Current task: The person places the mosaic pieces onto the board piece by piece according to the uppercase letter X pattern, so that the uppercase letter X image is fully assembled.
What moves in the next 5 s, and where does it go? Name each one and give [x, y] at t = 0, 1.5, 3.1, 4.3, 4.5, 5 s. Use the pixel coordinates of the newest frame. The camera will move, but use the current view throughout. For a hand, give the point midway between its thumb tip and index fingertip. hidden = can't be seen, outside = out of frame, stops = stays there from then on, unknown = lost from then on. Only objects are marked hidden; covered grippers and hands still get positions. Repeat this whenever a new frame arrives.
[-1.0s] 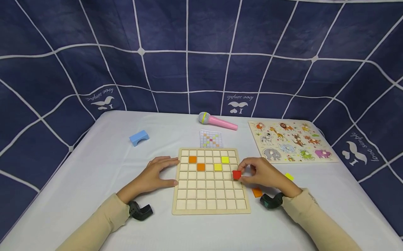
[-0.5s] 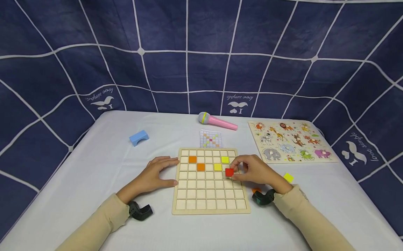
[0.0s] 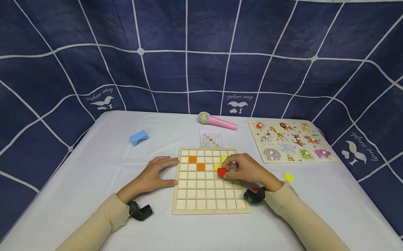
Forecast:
red square mosaic tile: [222, 172] [210, 174] stops
yellow square mosaic tile: hidden [279, 183] hidden [278, 184] [277, 183] [267, 181]
right hand: [222, 176] [211, 179] [261, 179] [280, 188] [278, 187] [268, 186]

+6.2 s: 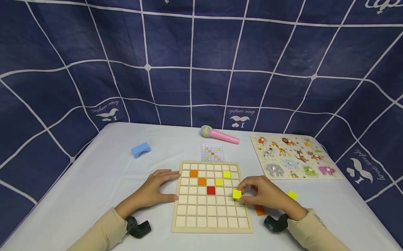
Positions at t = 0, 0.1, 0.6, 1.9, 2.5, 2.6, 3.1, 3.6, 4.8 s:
yellow square mosaic tile: [237, 194] [235, 194] [223, 195] [202, 199] stops
right hand: [238, 200] [236, 200] [223, 201] [202, 206] [210, 201] [213, 200] [230, 196] [247, 188] [263, 198]

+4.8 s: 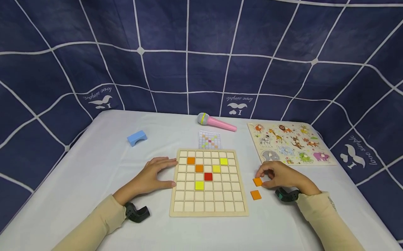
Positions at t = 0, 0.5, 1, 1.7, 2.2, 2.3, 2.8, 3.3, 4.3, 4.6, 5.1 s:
orange square mosaic tile: [258, 181] [251, 180] [242, 181] [230, 180] [222, 179] [221, 180] [218, 184] stops
right hand: [259, 186] [253, 184] [243, 186] [231, 184] [223, 184] [222, 185] [219, 188] [219, 189] [246, 183] [251, 186] [263, 183]

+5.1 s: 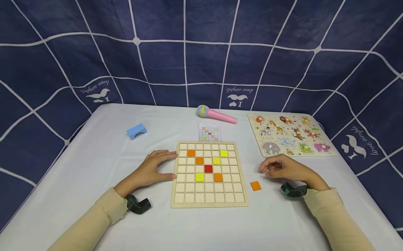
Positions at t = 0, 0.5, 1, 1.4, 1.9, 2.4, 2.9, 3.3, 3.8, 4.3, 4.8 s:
yellow square mosaic tile: [287, 171] [287, 171] [288, 171] [284, 171] [274, 170] [265, 167] [256, 168] [248, 168] [237, 168] [225, 169] [214, 172]
right hand: [263, 175] [285, 168] [290, 171] [287, 174] [277, 174] [267, 171] [258, 172] [251, 173] [239, 172] [227, 173] [216, 176]

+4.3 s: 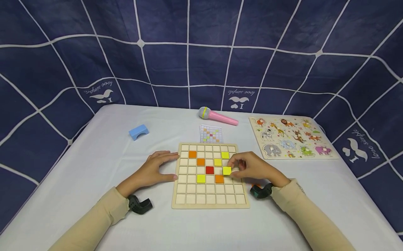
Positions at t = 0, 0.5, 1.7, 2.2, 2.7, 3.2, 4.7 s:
yellow square mosaic tile: [227, 170] [216, 173] [195, 185] [192, 187] stops
right hand: [228, 174] [217, 177] [195, 189] [192, 192] [194, 191] [209, 186] [256, 185]

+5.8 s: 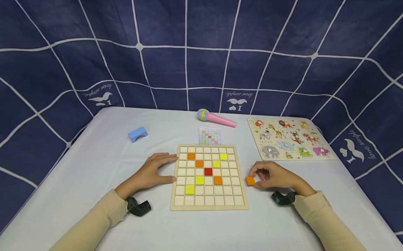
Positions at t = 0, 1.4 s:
orange square mosaic tile: [250, 181] [231, 188]
right hand: [252, 185] [232, 193]

